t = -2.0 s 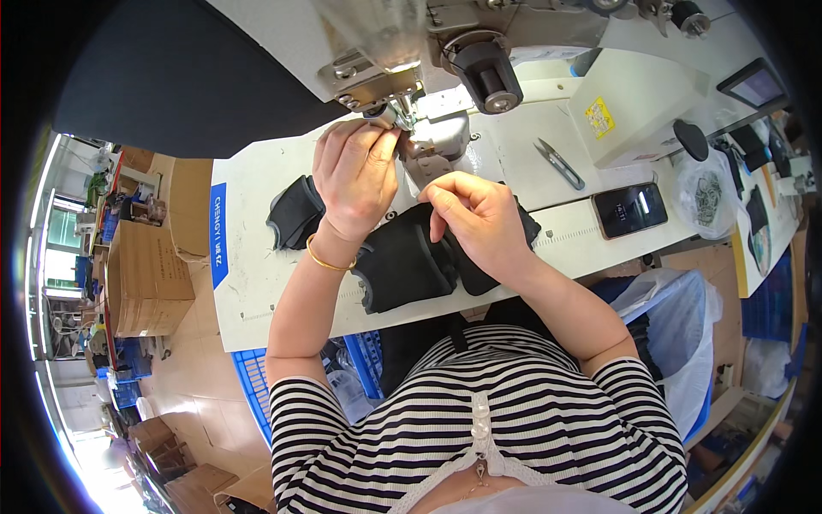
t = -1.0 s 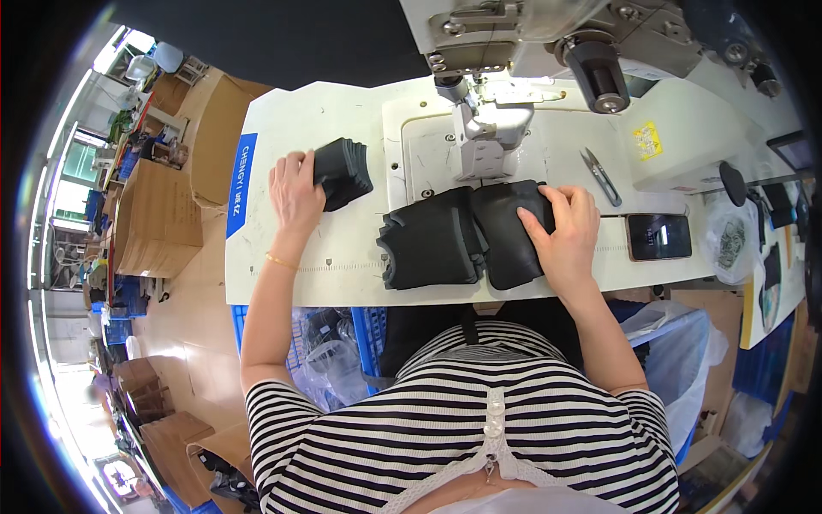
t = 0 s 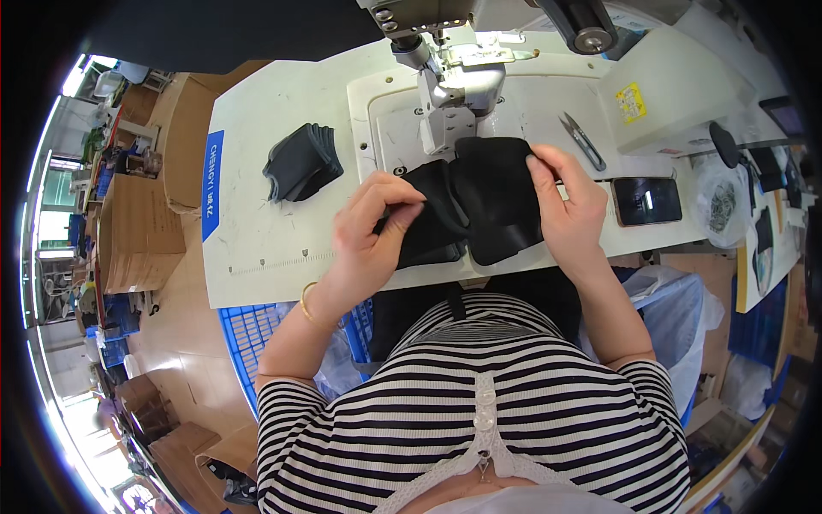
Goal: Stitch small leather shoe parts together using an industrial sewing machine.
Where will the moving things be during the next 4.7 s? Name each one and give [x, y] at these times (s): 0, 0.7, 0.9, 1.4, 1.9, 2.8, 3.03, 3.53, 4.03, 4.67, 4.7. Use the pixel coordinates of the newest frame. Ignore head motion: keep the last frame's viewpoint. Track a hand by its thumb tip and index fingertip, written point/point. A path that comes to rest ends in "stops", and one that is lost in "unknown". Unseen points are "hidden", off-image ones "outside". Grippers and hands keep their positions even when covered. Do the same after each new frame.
black leather piece with grey edge: [430, 206] [450, 216] [457, 215] [465, 210] [453, 190] [425, 138] [424, 139] [421, 135] [422, 130] [421, 114] [435, 108]
smooth black leather piece: [497, 198] [502, 224] [503, 228] [511, 228] [485, 215] [441, 195] [440, 196] [428, 184] [426, 180] [423, 146] [423, 146]
left hand: [415, 203]/[413, 201] [448, 178]/[439, 178] [452, 179]/[443, 178] [459, 172]/[456, 159] [442, 147]/[438, 142] [419, 79]/[420, 73] [418, 81]/[419, 71] [408, 76]/[407, 62] [408, 72]/[409, 52] [409, 75]/[391, 55] [417, 90]/[387, 61]
right hand: [534, 162]/[535, 148] [487, 198]/[479, 184] [483, 196]/[480, 181] [486, 186]/[485, 173] [483, 182]/[482, 171] [475, 127]/[460, 135] [474, 133]/[460, 140] [470, 127]/[456, 135] [472, 140]/[457, 144] [461, 112]/[447, 112] [460, 113]/[447, 112]

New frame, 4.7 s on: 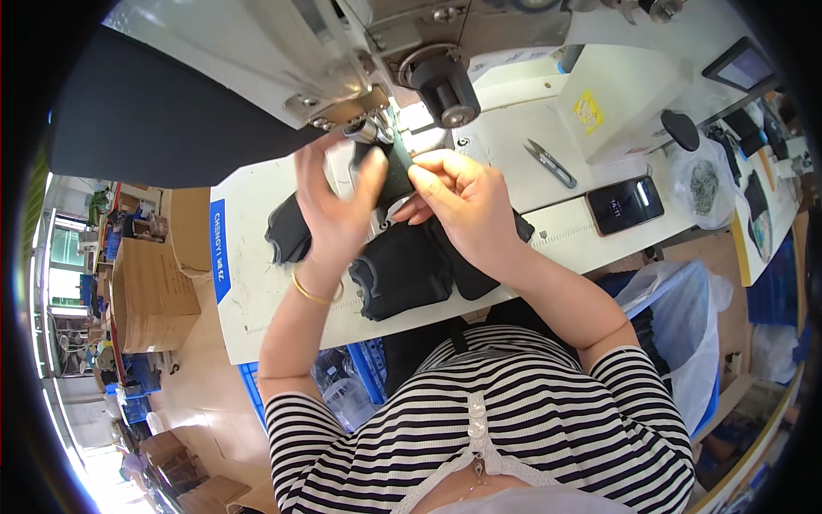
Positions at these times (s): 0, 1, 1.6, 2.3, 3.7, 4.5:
black leather piece with grey edge: [392, 173] [387, 159] [388, 161] [384, 153] hidden [303, 223]
left hand: [376, 157]/[346, 135] [393, 197]/[402, 181] [396, 206]/[410, 189] [380, 187]/[391, 172] [373, 158]/[376, 144] [289, 243]/[285, 217]
right hand: [414, 174]/[405, 173] [421, 187]/[418, 186] [420, 189]/[419, 204] [413, 173]/[409, 191] [412, 208]/[408, 221] [477, 222]/[491, 193]

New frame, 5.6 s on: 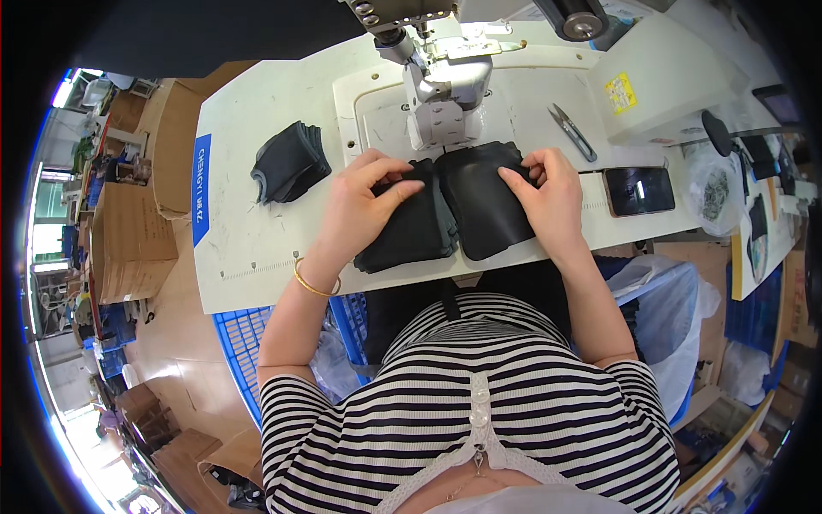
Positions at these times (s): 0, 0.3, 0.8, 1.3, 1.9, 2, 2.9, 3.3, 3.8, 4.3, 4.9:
black leather piece with grey edge: [406, 225] [403, 216] [428, 225] [443, 220] [450, 222] [459, 226] [442, 213] [441, 211] [446, 208] [446, 194] [436, 187]
smooth black leather piece: [485, 199] [489, 198] [468, 223] [470, 229] [478, 234] [479, 243] [469, 249] hidden hidden hidden hidden
left hand: [407, 182]/[403, 173] [391, 180]/[387, 172] [437, 204]/[429, 197] [443, 190]/[442, 178] [455, 179]/[454, 172] [460, 182]/[462, 175] [423, 165]/[421, 153] [430, 168]/[427, 155] [437, 175]/[435, 163] [434, 173]/[432, 159] [401, 149]/[400, 138]
right hand: [505, 174]/[530, 168] [523, 162]/[538, 159] [471, 198]/[472, 185] [469, 203]/[474, 188] [482, 178]/[483, 173] [485, 179]/[485, 177] [470, 194]/[470, 183] [468, 195]/[469, 179] [458, 173]/[467, 160] [458, 172]/[467, 160] [470, 188]/[475, 172]

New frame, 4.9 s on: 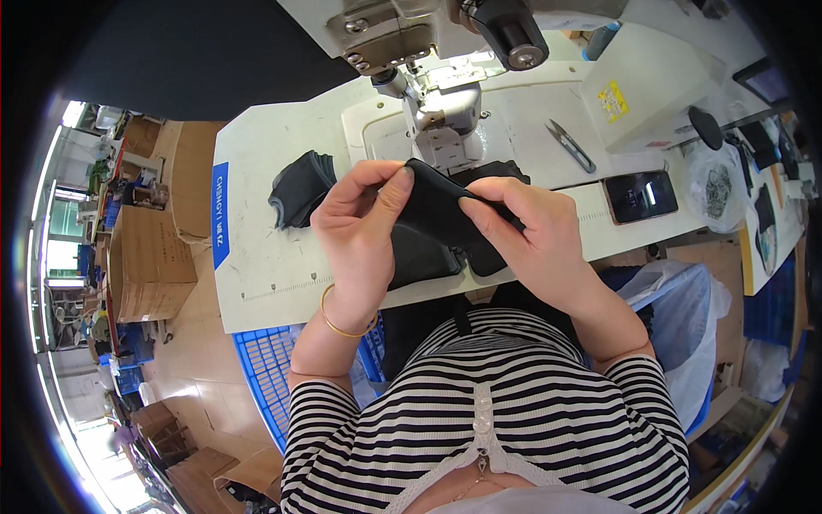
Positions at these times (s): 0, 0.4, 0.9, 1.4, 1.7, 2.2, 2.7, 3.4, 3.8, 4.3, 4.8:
black leather piece with grey edge: [437, 208] [441, 215] [410, 180] [407, 163] [406, 163] [404, 163] [401, 161] [414, 156] [403, 159] [394, 142] [395, 133]
smooth black leather piece: hidden hidden [424, 235] [414, 220] hidden hidden hidden [409, 212] [399, 202] [387, 190] [388, 173]
left hand: [405, 176]/[403, 165] [408, 166]/[404, 153] [403, 120]/[403, 112] [400, 102]/[397, 88] [398, 105]/[397, 89] [400, 106]/[397, 89] [401, 103]/[400, 91] [403, 112]/[399, 107] [400, 106]/[399, 101] [390, 94]/[393, 82] [372, 89]/[359, 72]
right hand: [470, 207]/[474, 192] [473, 200]/[469, 193] [450, 171]/[441, 174] [451, 151]/[442, 155] [452, 151]/[443, 156] [453, 153]/[442, 158] [448, 154]/[439, 155] [454, 174]/[444, 176] [455, 170]/[443, 177] [444, 148]/[433, 148] [436, 132]/[425, 138]

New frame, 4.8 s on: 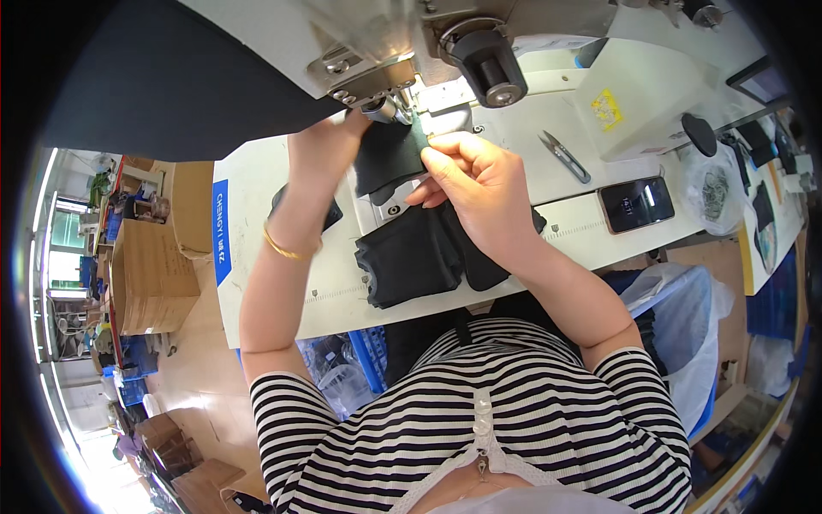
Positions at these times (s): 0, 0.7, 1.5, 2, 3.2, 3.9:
black leather piece with grey edge: [389, 155] [404, 136] [406, 139] [404, 138] hidden [401, 128]
left hand: [366, 109]/[354, 93] [409, 167]/[413, 157] [404, 185]/[425, 166] [402, 175]/[418, 162] [389, 135]/[393, 122] [391, 137]/[387, 118]
right hand: [428, 154]/[418, 159] [441, 167]/[434, 169] [443, 161]/[434, 176] [439, 163]/[434, 179] [433, 163]/[424, 176] [446, 190]/[440, 198]

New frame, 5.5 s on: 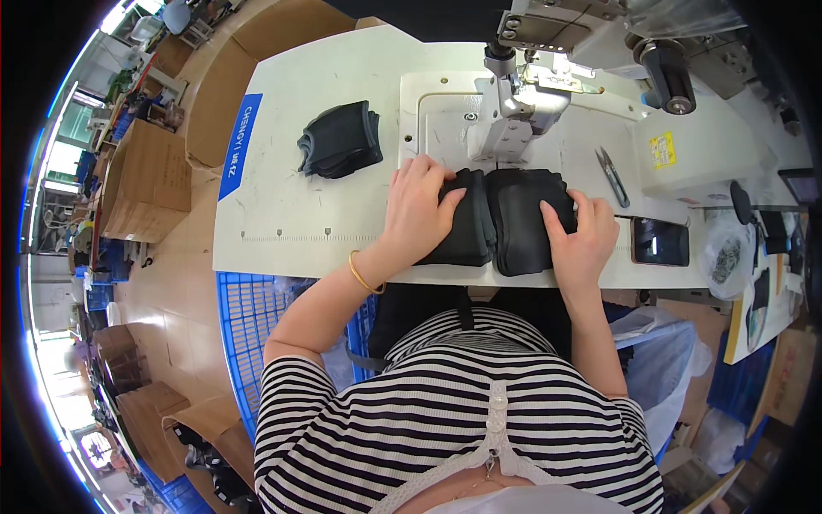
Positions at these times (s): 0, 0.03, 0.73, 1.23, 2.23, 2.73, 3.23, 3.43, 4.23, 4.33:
black leather piece with grey edge: [457, 229] [457, 229] [457, 229] [463, 225] [536, 234] [545, 235] [546, 232] [542, 207] [539, 193] [532, 187]
smooth black leather piece: [523, 221] [523, 221] [523, 221] [538, 225] [562, 251] [566, 253] [564, 252] hidden hidden hidden
left hand: [455, 193]/[449, 177] [455, 192]/[448, 176] [451, 176]/[445, 169] [462, 202]/[452, 185] [503, 207]/[497, 198] [509, 205]/[506, 192] [507, 200]/[507, 191] [488, 170]/[486, 158] [479, 144]/[478, 132] [480, 139]/[479, 129]
right hand: [546, 206]/[572, 193] [547, 205]/[572, 193] [545, 204]/[565, 187] [562, 211]/[568, 201] [528, 223]/[526, 209] [529, 216]/[530, 205] [526, 214]/[528, 200] [529, 217]/[529, 201] [523, 214]/[525, 204] [523, 213]/[523, 201]

